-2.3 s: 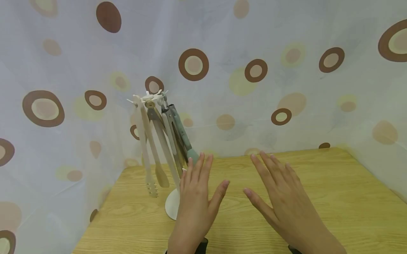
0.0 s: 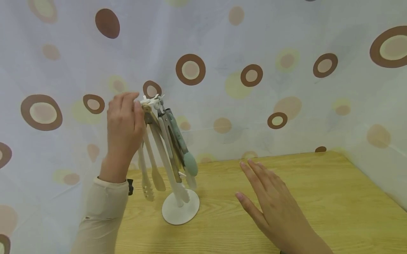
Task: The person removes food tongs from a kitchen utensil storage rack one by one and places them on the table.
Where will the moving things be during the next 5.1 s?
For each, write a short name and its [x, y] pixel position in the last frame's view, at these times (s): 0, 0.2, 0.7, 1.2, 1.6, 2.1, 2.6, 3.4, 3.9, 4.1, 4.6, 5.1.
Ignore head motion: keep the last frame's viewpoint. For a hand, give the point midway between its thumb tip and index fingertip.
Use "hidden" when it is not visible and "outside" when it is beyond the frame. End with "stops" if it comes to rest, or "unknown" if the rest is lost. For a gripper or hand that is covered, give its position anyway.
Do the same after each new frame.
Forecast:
mint green silicone-tipped tongs: [180, 138] [180, 138] [180, 138] [180, 138] [180, 138] [180, 138] [180, 138] [180, 138] [180, 139] [180, 138] [184, 136] [192, 134]

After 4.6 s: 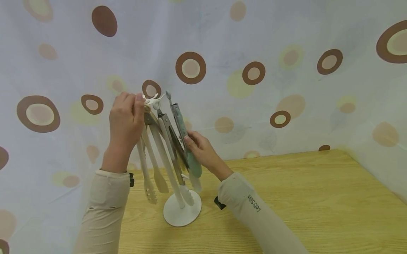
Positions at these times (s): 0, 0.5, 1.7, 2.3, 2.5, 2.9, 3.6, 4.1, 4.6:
mint green silicone-tipped tongs: [185, 137] [193, 135] [226, 137] [253, 146] [263, 151] [286, 158] [303, 174] [309, 184] [316, 196]
right hand: [189, 135] [197, 132] [230, 135] [256, 143] [267, 147] [287, 153] [301, 165] [307, 174] [312, 184]

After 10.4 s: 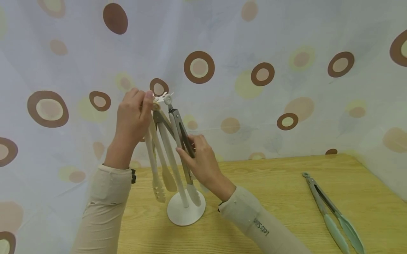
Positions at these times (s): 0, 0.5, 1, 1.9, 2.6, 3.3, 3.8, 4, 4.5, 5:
steel tongs with white tips: [186, 150] [188, 149] [195, 149] [204, 150] [217, 151] [237, 155] [254, 166] [264, 167] [278, 174] [288, 181]
right hand: [187, 142] [189, 142] [195, 142] [205, 143] [218, 143] [238, 145] [253, 153] [262, 155] [274, 161] [282, 166]

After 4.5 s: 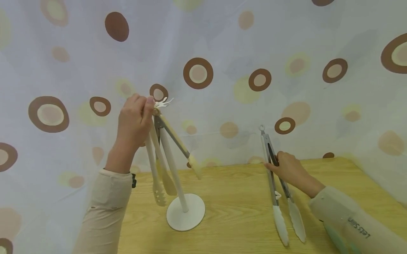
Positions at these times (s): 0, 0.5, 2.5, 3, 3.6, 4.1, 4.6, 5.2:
steel tongs with white tips: [276, 178] [284, 184] [291, 207] [286, 204] [279, 199] stops
right hand: [272, 164] [280, 170] [284, 189] unknown

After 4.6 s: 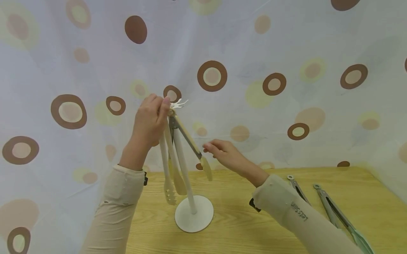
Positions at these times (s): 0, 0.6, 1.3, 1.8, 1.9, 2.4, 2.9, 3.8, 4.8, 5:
yellow silicone-tipped tongs: [184, 147] [184, 148] [186, 149] [185, 151] [185, 151] [187, 151] [189, 150] [188, 150] [202, 150] [206, 150]
right hand: [209, 146] [194, 142] [194, 143] [193, 145] [193, 145] [189, 142] [188, 142] [188, 141] [204, 141] [207, 141]

